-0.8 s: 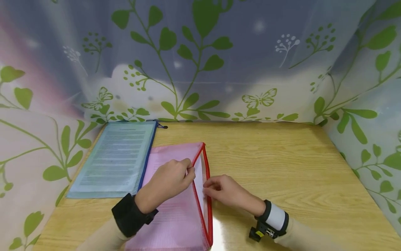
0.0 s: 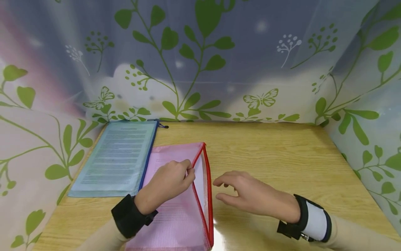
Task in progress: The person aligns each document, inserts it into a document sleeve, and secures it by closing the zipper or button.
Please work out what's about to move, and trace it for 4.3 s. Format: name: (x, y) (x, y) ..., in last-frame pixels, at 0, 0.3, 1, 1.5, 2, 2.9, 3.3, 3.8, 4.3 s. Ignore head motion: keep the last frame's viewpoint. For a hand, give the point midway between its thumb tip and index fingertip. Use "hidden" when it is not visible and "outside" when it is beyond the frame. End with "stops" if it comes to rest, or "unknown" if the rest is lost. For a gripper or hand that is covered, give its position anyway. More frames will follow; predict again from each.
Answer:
left hand: (191, 170) (191, 171) (194, 172) (193, 171) (194, 171) (199, 174) (197, 166) (198, 149) (197, 136)
right hand: (214, 187) (209, 177) (205, 136) (200, 138) (204, 143) stops

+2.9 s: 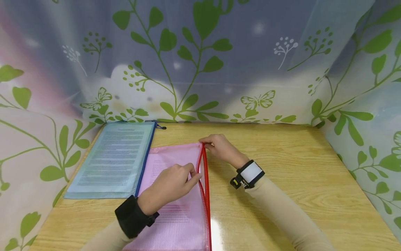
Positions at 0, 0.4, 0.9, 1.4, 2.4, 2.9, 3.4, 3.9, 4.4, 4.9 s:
left hand: (197, 175) (195, 167) (195, 150) (195, 137) (195, 111) (201, 122) (202, 141) (201, 143) (199, 141) (199, 139)

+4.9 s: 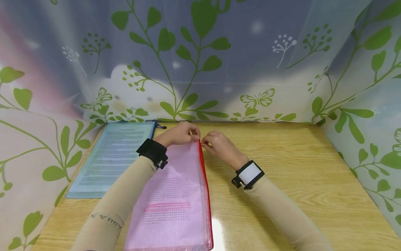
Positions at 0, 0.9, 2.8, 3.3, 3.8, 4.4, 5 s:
right hand: (203, 144) (203, 151) (205, 166) (206, 171) (207, 177) (207, 184) (210, 191)

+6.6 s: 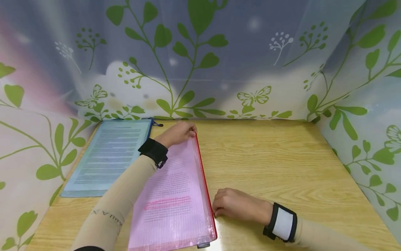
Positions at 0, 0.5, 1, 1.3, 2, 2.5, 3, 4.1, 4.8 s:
pink mesh document sleeve with red zipper: (172, 189) (172, 187) (173, 186) (173, 186) (172, 191) (172, 191) (172, 191) (189, 189) (240, 182)
left hand: (196, 134) (195, 132) (196, 131) (197, 132) (175, 139) (159, 161) (149, 179) (159, 192) (209, 178)
right hand: (214, 211) (217, 223) (222, 227) (220, 223) (206, 171) (211, 155) (208, 161) (220, 180) (267, 176)

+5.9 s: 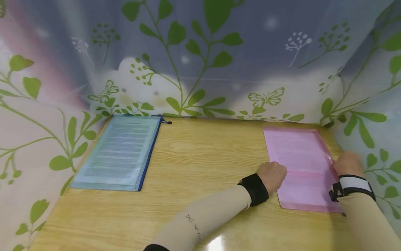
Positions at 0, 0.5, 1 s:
right hand: (334, 162) (336, 153) unknown

